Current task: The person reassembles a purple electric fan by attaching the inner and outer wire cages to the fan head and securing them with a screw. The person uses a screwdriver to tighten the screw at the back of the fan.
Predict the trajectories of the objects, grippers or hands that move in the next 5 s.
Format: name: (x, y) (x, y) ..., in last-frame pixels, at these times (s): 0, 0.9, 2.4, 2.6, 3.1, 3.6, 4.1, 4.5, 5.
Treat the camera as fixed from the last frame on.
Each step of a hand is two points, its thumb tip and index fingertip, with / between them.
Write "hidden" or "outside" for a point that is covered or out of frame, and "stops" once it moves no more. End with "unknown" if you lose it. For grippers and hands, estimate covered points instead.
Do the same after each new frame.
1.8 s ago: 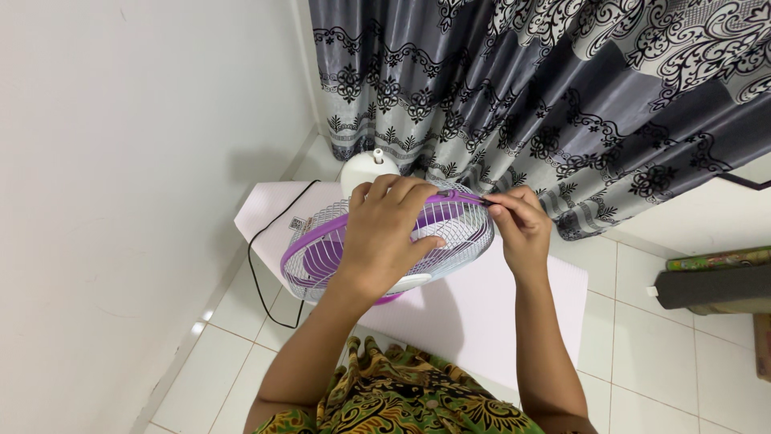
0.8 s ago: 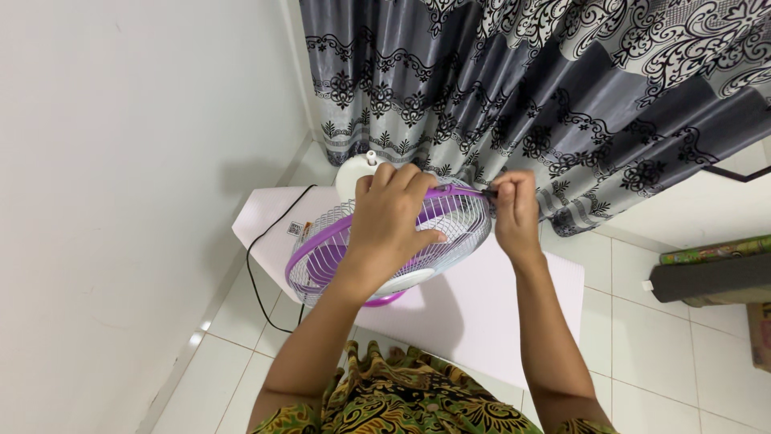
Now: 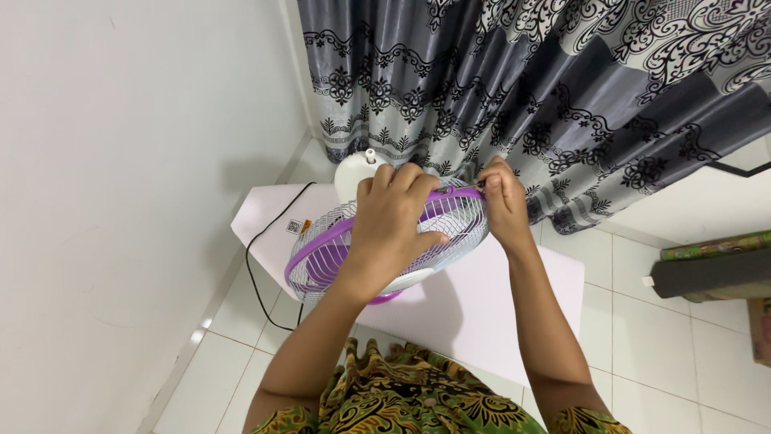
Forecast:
left hand: (446, 242)/(440, 187) (443, 241)/(433, 187) (442, 246)/(432, 192) (441, 247)/(432, 193) stops
right hand: (489, 174)/(480, 182) (484, 183)/(483, 183) (480, 177)/(476, 186) (479, 178)/(476, 186) (477, 196)/(481, 187) (486, 189)/(479, 193) (478, 201)/(475, 192) stops

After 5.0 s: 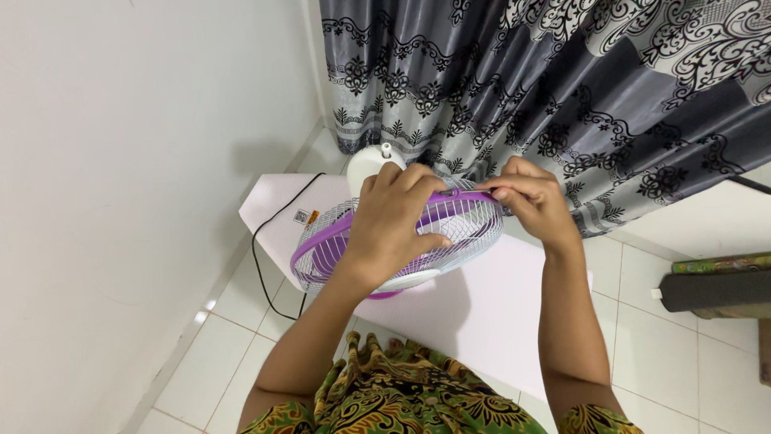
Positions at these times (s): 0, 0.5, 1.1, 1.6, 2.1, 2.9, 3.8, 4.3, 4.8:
small black-handled screwdriver: (492, 190) (493, 190) (489, 188) (497, 190) (504, 220) (491, 287) (471, 297) stops
left hand: (448, 247)/(443, 192) (447, 247)/(441, 189) (446, 244)/(441, 187) (449, 238)/(438, 163) (378, 250)/(366, 236) (449, 310)/(449, 296) (368, 284)/(315, 274) (347, 278)/(303, 252) (348, 278)/(305, 253)
right hand: (492, 194)/(483, 184) (488, 200)/(483, 179) (492, 187)/(492, 190) (495, 192)/(497, 190) (512, 228)/(499, 213) (497, 286)/(493, 291) (517, 248)/(508, 207) (481, 239)/(489, 200) (484, 243)/(489, 204)

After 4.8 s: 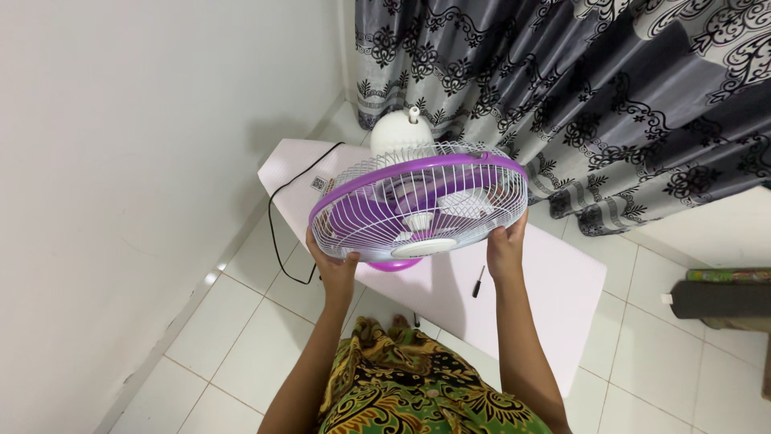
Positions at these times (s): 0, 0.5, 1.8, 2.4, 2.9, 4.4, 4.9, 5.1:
purple and white electric fan: (417, 201) (419, 206) (419, 198) (422, 167) (423, 172) (415, 210) stops
left hand: (357, 252)/(314, 223) (355, 258)/(316, 225) (347, 240)/(314, 219) (350, 196)/(316, 182) (350, 203)/(315, 190) (302, 251)/(313, 225) stops
right hand: (502, 229)/(510, 191) (499, 230)/(512, 197) (505, 226)/(518, 193) (512, 183)/(526, 158) (509, 188)/(524, 166) (533, 227)/(508, 201) stops

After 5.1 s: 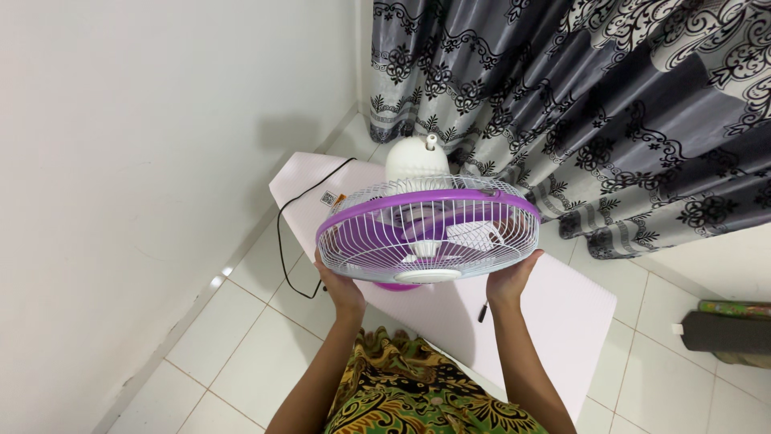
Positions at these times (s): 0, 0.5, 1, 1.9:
left hand: (315, 261)/(325, 237) (369, 257)/(346, 213) (432, 253)/(405, 198) (425, 250)/(402, 199)
right hand: (541, 252)/(521, 224) (544, 249)/(565, 206) (489, 238)/(523, 189) (486, 237)/(519, 190)

